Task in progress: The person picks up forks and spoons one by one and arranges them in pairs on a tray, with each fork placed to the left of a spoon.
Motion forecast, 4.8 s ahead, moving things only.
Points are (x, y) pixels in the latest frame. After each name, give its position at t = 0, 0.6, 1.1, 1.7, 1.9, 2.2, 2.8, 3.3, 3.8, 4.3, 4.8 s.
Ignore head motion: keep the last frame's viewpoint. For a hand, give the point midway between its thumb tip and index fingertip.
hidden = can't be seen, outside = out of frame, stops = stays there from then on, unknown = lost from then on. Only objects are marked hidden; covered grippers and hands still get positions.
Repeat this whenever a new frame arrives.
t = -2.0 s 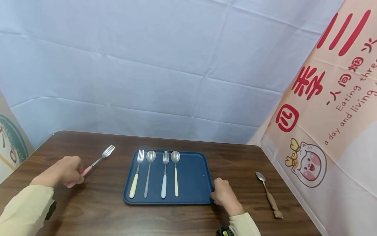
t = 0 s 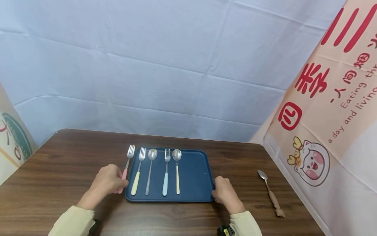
pink-handled fork: (126, 168) (140, 169) (151, 169) (161, 170) (166, 171) (170, 172) (180, 174) (185, 175) (189, 175) (190, 174) (192, 172)
left hand: (127, 184) (140, 184) (152, 184) (164, 186) (168, 186) (173, 187) (184, 189) (189, 189) (194, 187) (197, 186) (198, 185)

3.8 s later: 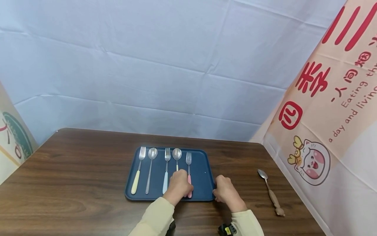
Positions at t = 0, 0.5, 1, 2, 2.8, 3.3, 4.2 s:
left hand: (194, 186) (197, 185) (198, 184) (199, 184) (183, 185) (173, 186) (149, 181)
right hand: (219, 191) (219, 191) (220, 191) (219, 190) (214, 188) (211, 188) (236, 187)

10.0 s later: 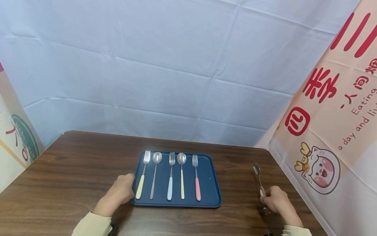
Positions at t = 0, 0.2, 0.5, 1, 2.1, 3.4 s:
spoon with brown figurine handle: (262, 188) (257, 189) (247, 187) (234, 183) (216, 179) hidden
right hand: (267, 200) (263, 199) (254, 197) (242, 193) (222, 188) unknown

